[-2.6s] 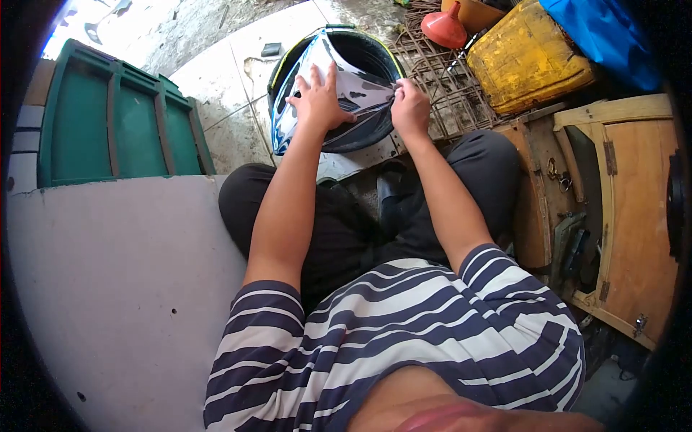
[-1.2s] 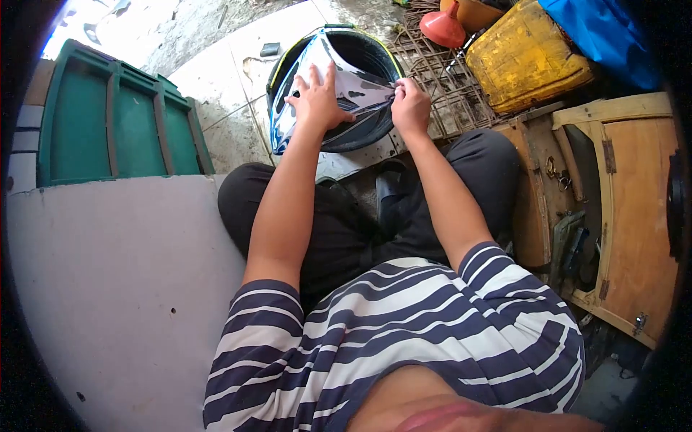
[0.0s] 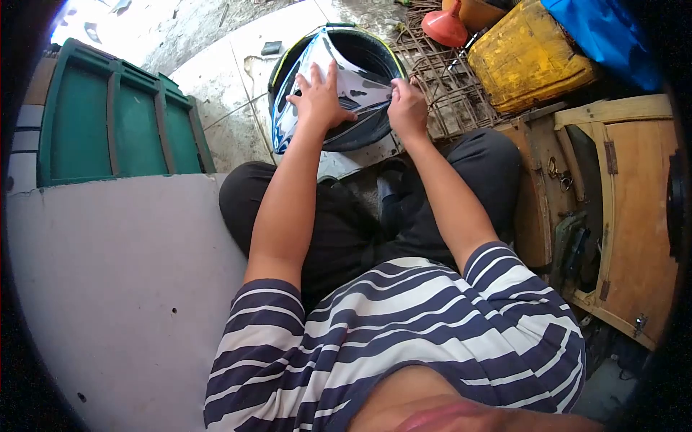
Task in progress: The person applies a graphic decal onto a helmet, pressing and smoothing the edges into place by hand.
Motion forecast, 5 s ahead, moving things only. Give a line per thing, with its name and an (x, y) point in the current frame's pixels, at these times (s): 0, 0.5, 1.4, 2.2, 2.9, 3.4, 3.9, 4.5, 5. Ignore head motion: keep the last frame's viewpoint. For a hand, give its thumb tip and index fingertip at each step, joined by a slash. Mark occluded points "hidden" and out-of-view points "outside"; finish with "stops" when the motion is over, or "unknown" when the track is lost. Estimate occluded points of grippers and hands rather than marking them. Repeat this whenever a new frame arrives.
right hand: (396, 88)/(394, 80) (400, 88)/(397, 78) (394, 92)/(390, 75) (394, 90)/(393, 70) (402, 87)/(402, 67) (397, 90)/(397, 70) (394, 95)/(392, 77) (394, 93)/(390, 76) (398, 90)/(399, 71)

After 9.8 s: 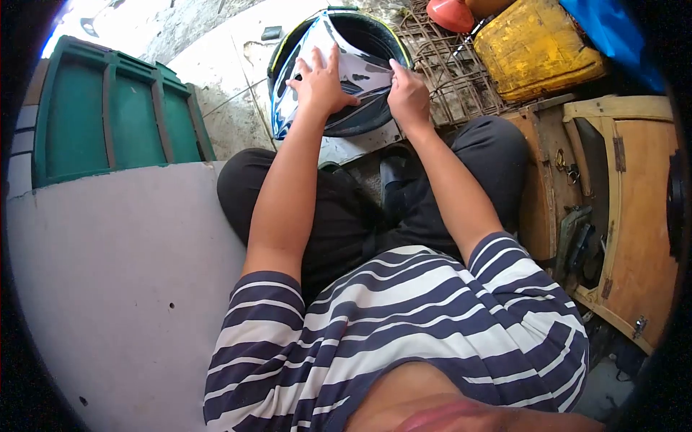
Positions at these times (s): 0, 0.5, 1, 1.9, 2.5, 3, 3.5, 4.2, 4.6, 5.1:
right hand: (396, 76)/(392, 61) (404, 75)/(400, 62) (396, 80)/(391, 65) (387, 82)/(381, 71) (388, 83)/(383, 76) (398, 75)/(395, 65) (401, 73)/(398, 62) (389, 82)/(385, 63) (396, 80)/(392, 60) (394, 77)/(391, 60)

